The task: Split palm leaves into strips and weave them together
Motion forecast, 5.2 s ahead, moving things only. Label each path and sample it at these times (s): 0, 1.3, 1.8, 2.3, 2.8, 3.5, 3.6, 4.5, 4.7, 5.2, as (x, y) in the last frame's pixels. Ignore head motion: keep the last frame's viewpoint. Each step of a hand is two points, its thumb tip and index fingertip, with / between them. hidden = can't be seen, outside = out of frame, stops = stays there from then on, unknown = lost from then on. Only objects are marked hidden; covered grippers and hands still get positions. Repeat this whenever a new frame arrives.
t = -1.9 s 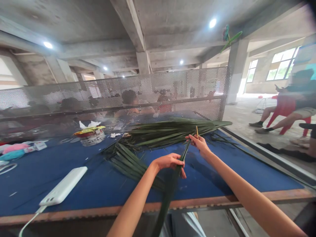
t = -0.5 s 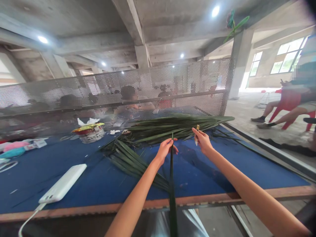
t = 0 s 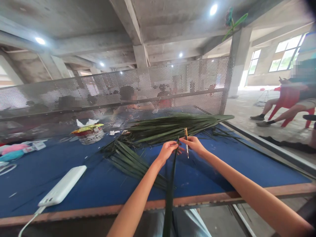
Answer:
slim yellow craft knife: (187, 142) (186, 142) (187, 140) (187, 141) (188, 141) (188, 139) (193, 135) (191, 140) stops
right hand: (180, 139)/(180, 143) (179, 142)/(178, 143) (180, 140)/(179, 140) (180, 139)/(180, 142) (180, 139)/(180, 141) (182, 136)/(182, 141) (186, 132)/(186, 138) (182, 138)/(182, 138) stops

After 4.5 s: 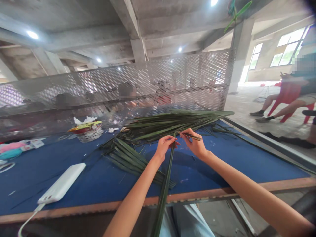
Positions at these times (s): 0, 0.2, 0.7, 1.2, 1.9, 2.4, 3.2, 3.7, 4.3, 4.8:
long green palm leaf: (166, 181) (166, 181) (166, 181) (168, 181) (168, 182) (167, 182) (166, 182) (167, 180) (172, 178) (172, 177)
slim yellow craft knife: (190, 136) (189, 136) (189, 137) (189, 137) (187, 140) (184, 142) (184, 142) (186, 140) (186, 140) (183, 144)
right hand: (181, 135)/(181, 135) (180, 136)/(180, 136) (180, 136)/(180, 136) (180, 136)/(180, 136) (180, 138)/(179, 138) (178, 140)/(177, 140) (178, 140)/(176, 140) (180, 138)/(178, 138) (180, 138)/(178, 139) (177, 141)/(176, 142)

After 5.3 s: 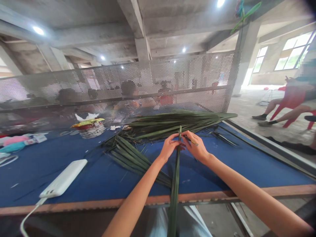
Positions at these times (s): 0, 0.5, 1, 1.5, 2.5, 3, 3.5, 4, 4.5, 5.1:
long green palm leaf: (176, 176) (175, 174) (175, 172) (175, 170) (175, 166) (175, 165) (176, 163) (175, 162) (176, 160) (175, 158)

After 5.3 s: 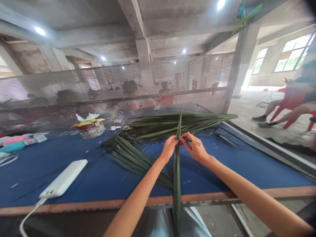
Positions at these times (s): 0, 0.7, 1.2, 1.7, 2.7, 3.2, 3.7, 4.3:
long green palm leaf: (177, 158) (179, 157) (178, 156) (178, 155) (176, 153) (175, 151) stops
left hand: (182, 139)/(181, 139) (182, 139)/(180, 142) (180, 139)/(181, 142) (180, 138)/(180, 140) (179, 138)/(179, 140) (179, 137)/(179, 141) stops

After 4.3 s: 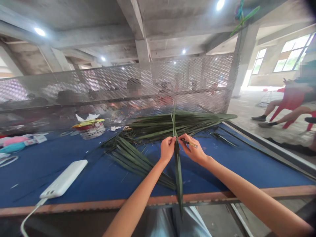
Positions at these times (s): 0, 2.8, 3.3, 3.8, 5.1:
long green palm leaf: (177, 151) (175, 159) (175, 159) (175, 159) (166, 147)
slim yellow craft knife: (188, 143) (189, 150) (189, 150) (189, 150) (186, 131)

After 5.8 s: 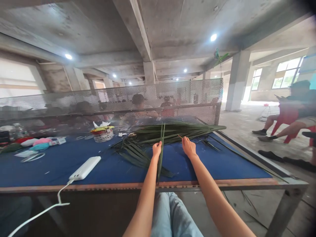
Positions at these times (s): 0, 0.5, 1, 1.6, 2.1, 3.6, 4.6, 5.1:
slim yellow craft knife: (181, 138) (180, 139) (176, 137) (176, 140) (174, 142) stops
left hand: (162, 140)/(161, 147) (162, 141)/(163, 144) (162, 141)/(162, 144) (166, 140)/(165, 145) (166, 141)/(167, 145) stops
right hand: (182, 139)/(183, 140) (181, 140)/(182, 139) (173, 141)/(173, 137) (173, 138)/(172, 139) (171, 140)/(170, 142) (172, 138)/(170, 141) stops

